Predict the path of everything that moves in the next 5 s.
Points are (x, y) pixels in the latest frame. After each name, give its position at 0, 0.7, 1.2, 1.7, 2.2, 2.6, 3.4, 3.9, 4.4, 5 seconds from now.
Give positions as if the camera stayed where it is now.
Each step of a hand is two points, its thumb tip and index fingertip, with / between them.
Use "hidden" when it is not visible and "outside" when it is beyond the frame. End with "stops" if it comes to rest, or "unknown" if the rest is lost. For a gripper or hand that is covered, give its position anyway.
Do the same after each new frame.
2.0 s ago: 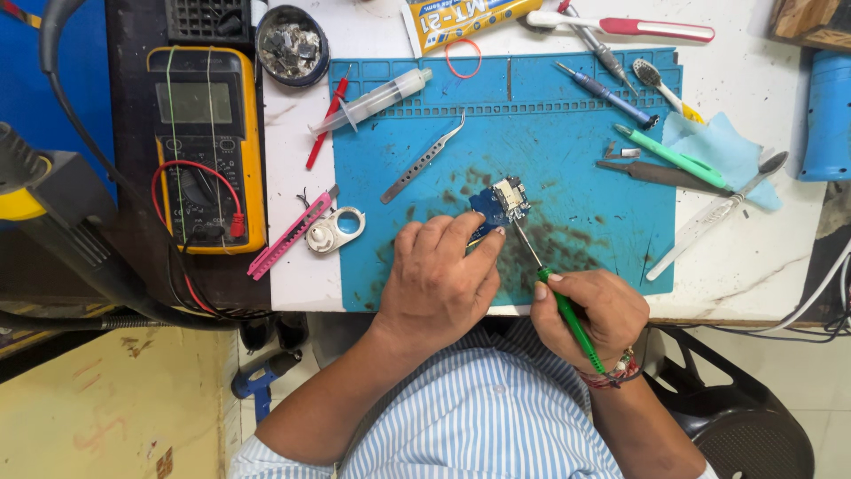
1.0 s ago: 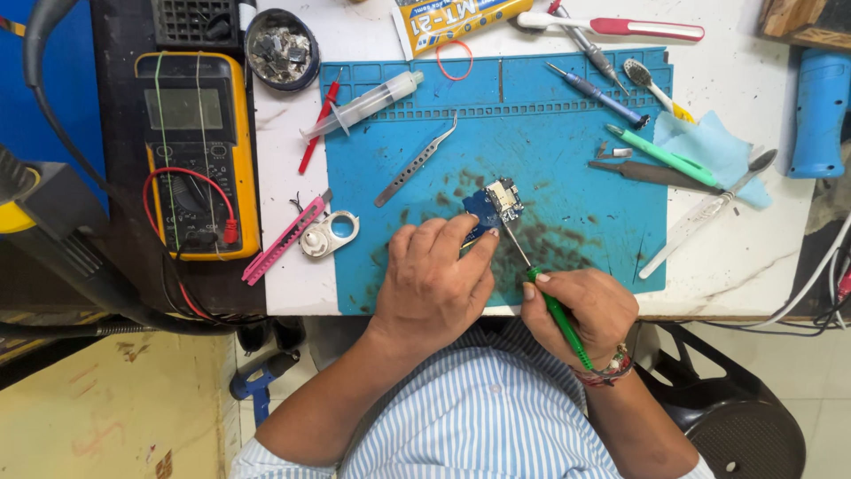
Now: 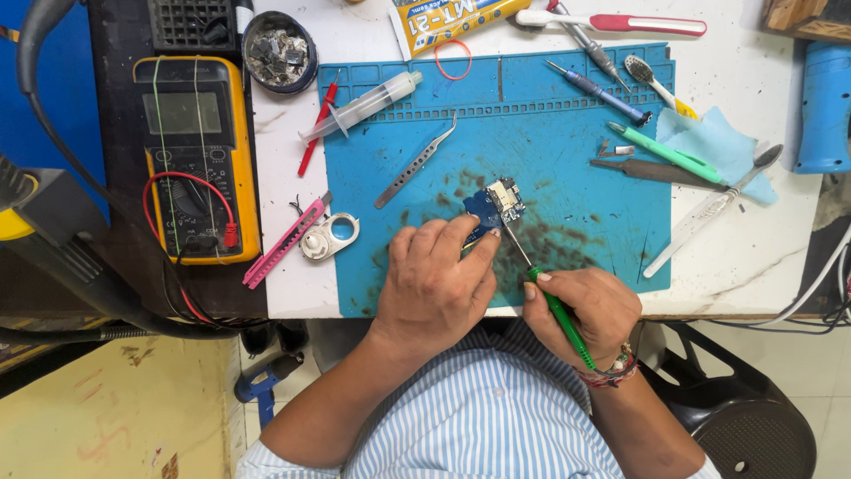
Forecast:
right hand: (531, 284)/(545, 279) (536, 280)/(551, 275) (539, 278)/(550, 275) (536, 279)/(549, 273) (538, 277)/(550, 271) (539, 276)/(553, 269) (544, 274)/(557, 267) stops

